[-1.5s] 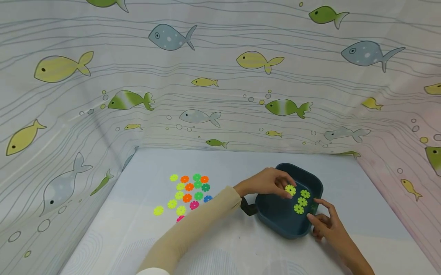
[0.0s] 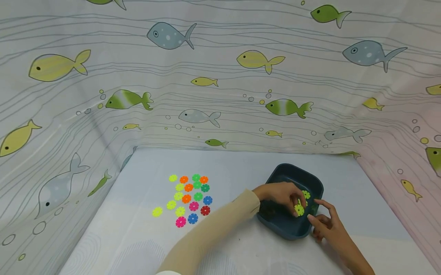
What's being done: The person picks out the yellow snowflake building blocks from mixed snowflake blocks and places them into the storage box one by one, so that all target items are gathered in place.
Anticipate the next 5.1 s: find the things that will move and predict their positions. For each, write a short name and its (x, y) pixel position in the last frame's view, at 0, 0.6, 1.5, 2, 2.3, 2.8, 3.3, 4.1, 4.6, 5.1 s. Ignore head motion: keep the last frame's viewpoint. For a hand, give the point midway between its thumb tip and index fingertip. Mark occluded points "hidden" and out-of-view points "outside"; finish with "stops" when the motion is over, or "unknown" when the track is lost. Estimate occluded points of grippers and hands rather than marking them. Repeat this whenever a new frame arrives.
yellow snowflake block: (299, 209) (296, 218) stops
left hand: (299, 213) (295, 220) (295, 220) (295, 211) (291, 207) (281, 201) (265, 196) (238, 197) (221, 194) (200, 190)

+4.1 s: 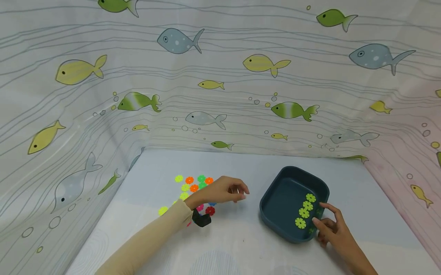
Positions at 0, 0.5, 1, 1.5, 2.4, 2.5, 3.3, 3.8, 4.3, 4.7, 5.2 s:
left hand: (243, 198) (226, 195) (206, 190) (191, 184) (177, 179) (177, 179) (176, 178) (175, 180) (174, 178) (176, 176) (181, 176)

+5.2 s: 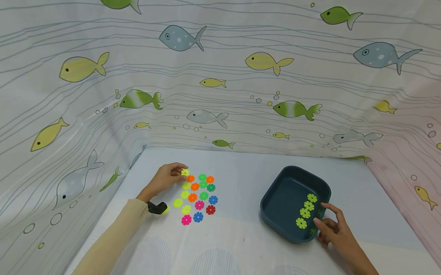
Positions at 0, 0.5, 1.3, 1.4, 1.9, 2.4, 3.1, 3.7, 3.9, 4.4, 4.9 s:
yellow snowflake block: (185, 173) (191, 173) (202, 174) (203, 175) (210, 174) (215, 175) (227, 177) (242, 178) (247, 178) (255, 181) (264, 184)
left hand: (182, 174) (188, 173) (199, 176) (201, 177) (208, 176) (214, 178) (225, 180) (241, 181) (245, 181) (254, 185) (263, 188)

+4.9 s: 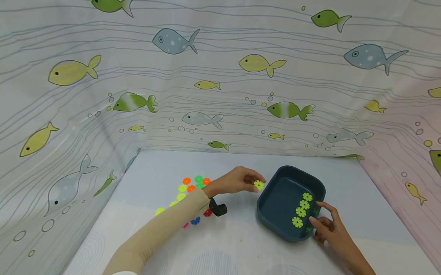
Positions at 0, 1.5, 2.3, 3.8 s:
yellow snowflake block: (259, 185) (279, 196) (291, 200) (293, 219)
left hand: (258, 188) (278, 198) (290, 202) (293, 223)

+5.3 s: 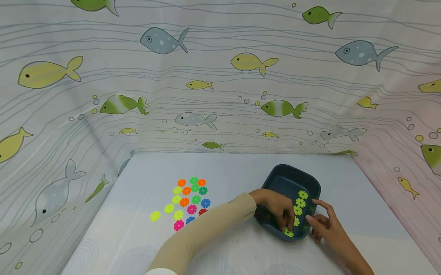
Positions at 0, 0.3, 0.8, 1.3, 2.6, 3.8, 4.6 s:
left hand: (284, 233) (284, 234) (284, 231) (286, 223) (237, 200) (188, 200) (171, 199)

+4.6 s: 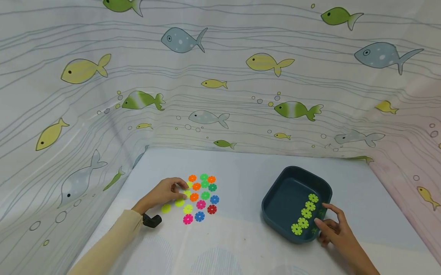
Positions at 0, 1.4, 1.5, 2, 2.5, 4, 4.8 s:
yellow snowflake block: (187, 194) (184, 193) (184, 192) (189, 186) (196, 183) (224, 179) (240, 178)
left hand: (182, 194) (181, 194) (182, 193) (186, 188) (192, 185) (222, 181) (237, 180)

